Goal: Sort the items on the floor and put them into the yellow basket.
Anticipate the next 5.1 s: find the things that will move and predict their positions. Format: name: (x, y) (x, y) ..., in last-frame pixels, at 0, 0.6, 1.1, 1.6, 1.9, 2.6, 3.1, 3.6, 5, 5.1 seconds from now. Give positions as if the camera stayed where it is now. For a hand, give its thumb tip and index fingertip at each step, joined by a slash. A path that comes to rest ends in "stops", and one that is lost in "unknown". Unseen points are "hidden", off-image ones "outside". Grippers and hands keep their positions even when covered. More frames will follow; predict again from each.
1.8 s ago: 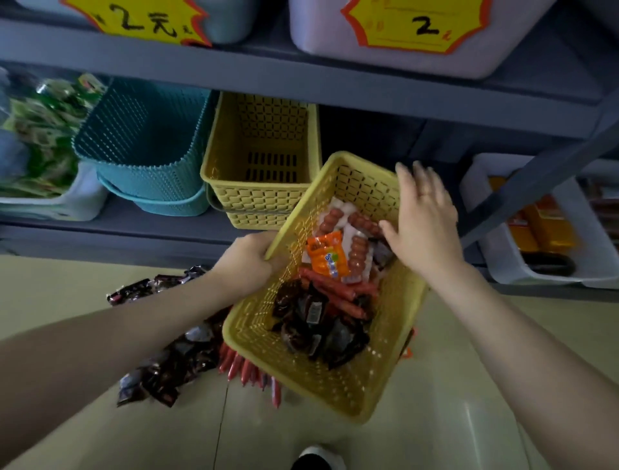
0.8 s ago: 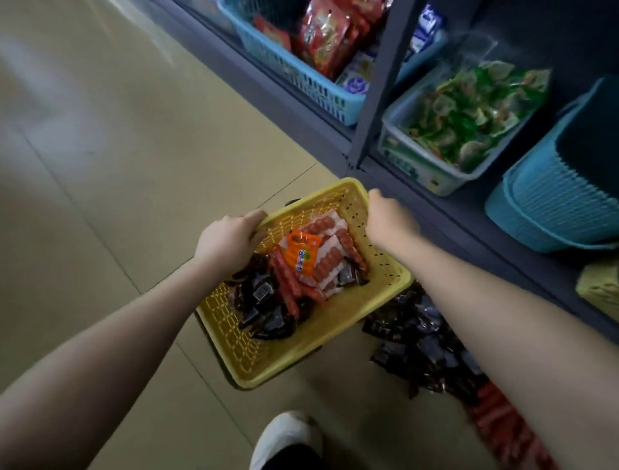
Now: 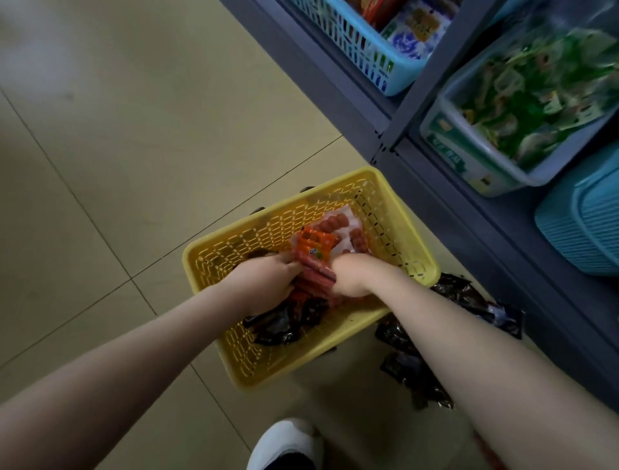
bunch of red sausage sticks: (317, 274) (400, 247) outside outside outside stops
handful of dark snack packets: (263, 282) (263, 282) (263, 282) hidden hidden hidden (284, 277) (286, 273) (363, 254) (426, 275)
orange and white sausage packs: (317, 244) (317, 244) (317, 244) (317, 244) (317, 244) (317, 244) (317, 244) (313, 253) (392, 240) (462, 236)
left hand: (299, 276)/(310, 257) (346, 279)/(341, 268) (521, 367)/(538, 358) (537, 433)/(558, 397) (526, 436)/(537, 394) (575, 455)/(571, 434) (293, 299)/(282, 246) (290, 303)/(289, 243) (378, 271)/(367, 225) (429, 292)/(429, 247)
right hand: (334, 287)/(339, 290) (409, 274)/(415, 275) (578, 421)/(563, 418) (540, 455)/(563, 435) outside/(572, 439) (575, 422)/(565, 395) (407, 270)/(390, 264) (325, 249)/(325, 214) (368, 246)/(373, 227) (441, 240)/(450, 227)

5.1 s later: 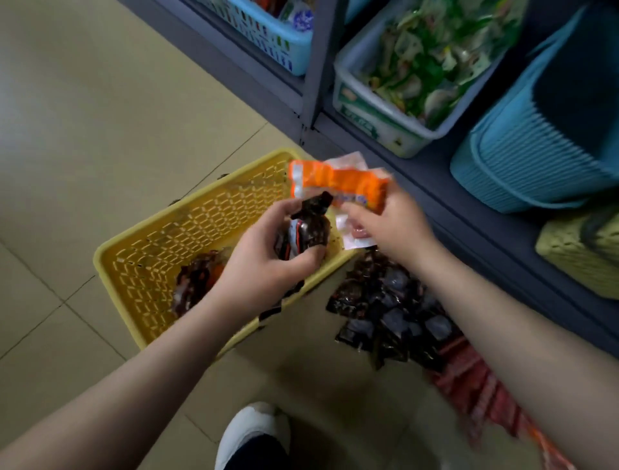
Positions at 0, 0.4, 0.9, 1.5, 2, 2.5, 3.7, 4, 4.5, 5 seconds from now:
handful of dark snack packets: (305, 231) (399, 281) (443, 304) hidden hidden hidden hidden hidden hidden hidden
orange and white sausage packs: (340, 189) (526, 297) outside outside hidden hidden hidden hidden hidden hidden
handful of dark snack packets: hidden hidden hidden hidden (209, 268) (220, 268) (404, 280) (403, 280) hidden hidden
white mini sausage pack: hidden (275, 247) (275, 247) (275, 247) (275, 247) (260, 254) (487, 257) (558, 365) (548, 399) (561, 409)
left hand: (323, 249)/(315, 206) (393, 288)/(387, 251) (538, 381)/(519, 367) (468, 329)/(456, 314) (220, 301)/(200, 252) (217, 283)/(220, 244) (416, 284)/(415, 260) (400, 309)/(415, 281) (503, 368)/(485, 357) (476, 356)/(485, 348)
right hand: (341, 200)/(348, 187) (508, 298)/(503, 295) outside (494, 342)/(482, 332) (294, 229)/(287, 233) (273, 246)/(245, 225) (471, 246)/(485, 247) (546, 356)/(552, 357) (551, 390)/(564, 389) (572, 392)/outside

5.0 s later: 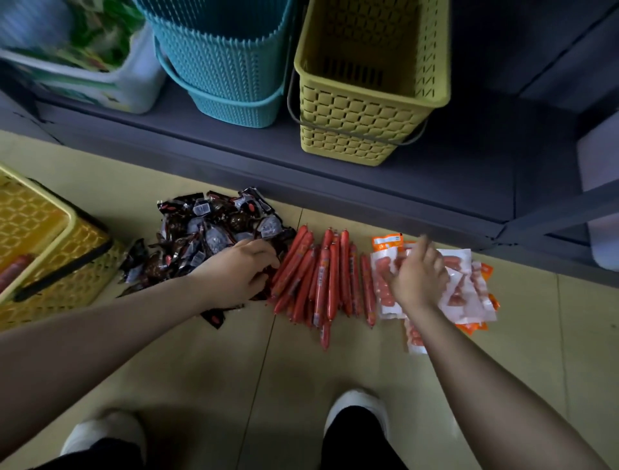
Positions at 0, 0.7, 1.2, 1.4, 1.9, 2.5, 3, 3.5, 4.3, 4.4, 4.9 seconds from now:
orange and white sausage packs: outside outside outside outside outside (70, 191) (45, 213) (14, 221) (287, 232) (326, 245) (410, 277)
handful of dark snack packets: outside outside outside outside (26, 313) (8, 321) (39, 327) (57, 329) (175, 244) (183, 238) hidden
left hand: (264, 271)/(280, 259) outside outside outside (33, 344)/(56, 287) outside/(4, 297) (67, 312)/(66, 306) (53, 340)/(54, 320) (195, 261)/(189, 234) (198, 261)/(194, 223) (304, 273)/(312, 266)
right hand: (389, 262)/(424, 236) outside outside/(16, 306) (6, 308)/(22, 286) outside (87, 183)/(81, 156) (57, 200)/(64, 177) (34, 235)/(20, 182) (287, 241)/(301, 222) (322, 254)/(334, 238) (412, 287)/(451, 276)

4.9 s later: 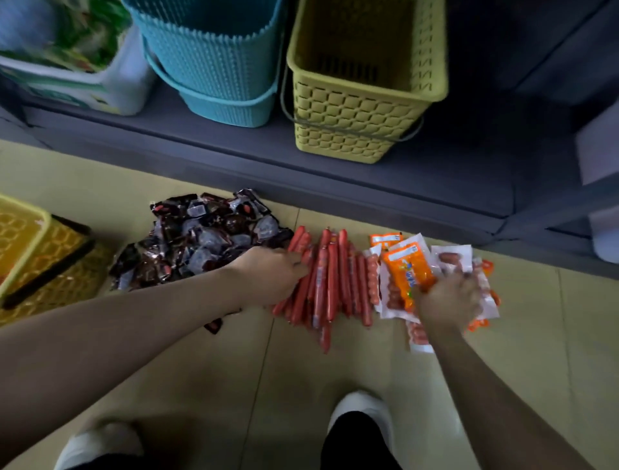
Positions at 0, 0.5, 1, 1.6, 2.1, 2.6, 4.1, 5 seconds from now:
orange and white sausage packs: (409, 274) (427, 272) (427, 272) (427, 272) (427, 272) (427, 272) (427, 272) hidden
red sausage stick: outside outside outside outside (18, 299) outside hidden hidden
orange sausage pack: (15, 279) (15, 279) (15, 279) (15, 279) (26, 282) outside (419, 262) (419, 262)
handful of dark snack packets: outside outside outside outside outside outside hidden (6, 347)
left hand: (300, 274)/(309, 266) (276, 307)/(310, 286) (252, 279)/(273, 247) outside outside outside (157, 259)/(173, 239) (10, 357)/(10, 354)
right hand: (412, 284)/(451, 272) (387, 306)/(386, 286) (325, 266)/(320, 247) outside (45, 281)/(50, 260) outside (239, 239)/(230, 234) (45, 314)/(41, 286)

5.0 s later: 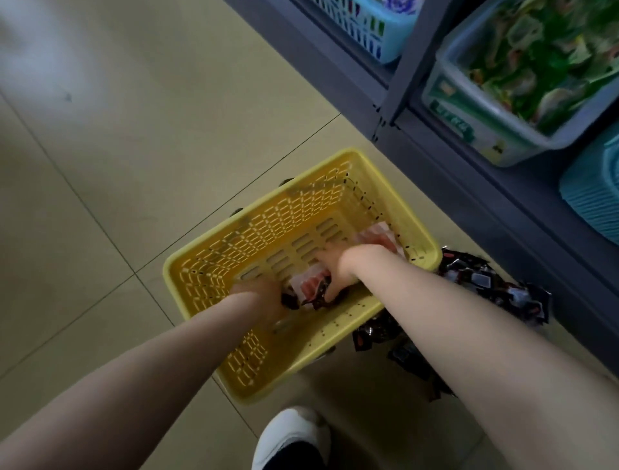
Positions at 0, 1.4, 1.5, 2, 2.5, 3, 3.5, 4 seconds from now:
handful of dark snack packets: (287, 300) (507, 293) (511, 304) (469, 327) hidden hidden hidden hidden
white mini sausage pack: (311, 283) (586, 309) (597, 340) outside outside outside hidden hidden
dark snack packet: hidden hidden hidden hidden hidden hidden (410, 290) (377, 261)
left hand: (282, 307)/(275, 300) (542, 312)/(519, 268) (542, 336)/(518, 280) (470, 352)/(476, 287) outside outside (336, 271)/(329, 246) (378, 274)/(367, 224)
right hand: (327, 295)/(316, 257) (502, 325)/(535, 288) (536, 339)/(560, 315) (607, 409)/outside outside outside (447, 274)/(432, 280) (407, 238)/(389, 242)

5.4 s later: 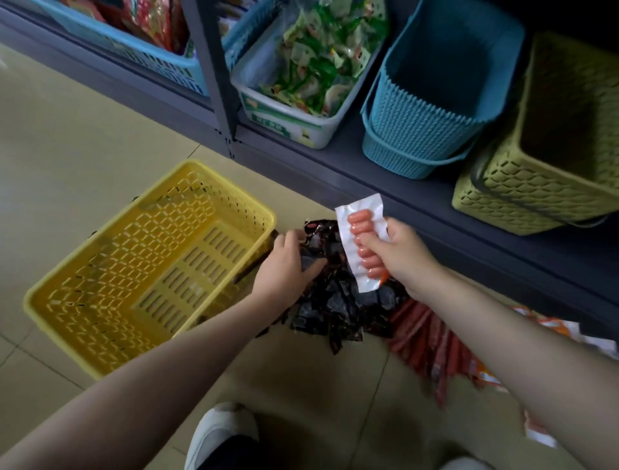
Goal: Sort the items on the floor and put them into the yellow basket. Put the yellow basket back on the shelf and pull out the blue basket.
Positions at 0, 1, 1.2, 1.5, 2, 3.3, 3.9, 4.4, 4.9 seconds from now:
yellow plastic basket: (155, 269) (155, 269) (155, 269) (155, 269) (208, 184) outside outside outside outside
yellow plastic basket: (544, 141) (544, 141) (544, 141) (544, 141) (544, 141) (544, 141) (588, 157) (540, 157) (533, 158)
white mini sausage pack: (365, 242) (496, 332) stops
left hand: (324, 258)/(303, 235) (398, 290)/(401, 273) (332, 267)/(331, 237) (230, 284)/(226, 262) (189, 297)/(245, 271) outside (598, 183)/(601, 166) (572, 231)/(564, 200) (532, 216)/(558, 211)
right hand: (359, 237)/(359, 235) (516, 315)/(529, 296) (420, 283)/(413, 275) (309, 241)/(304, 236) (359, 171)/(380, 113) outside outside outside outside

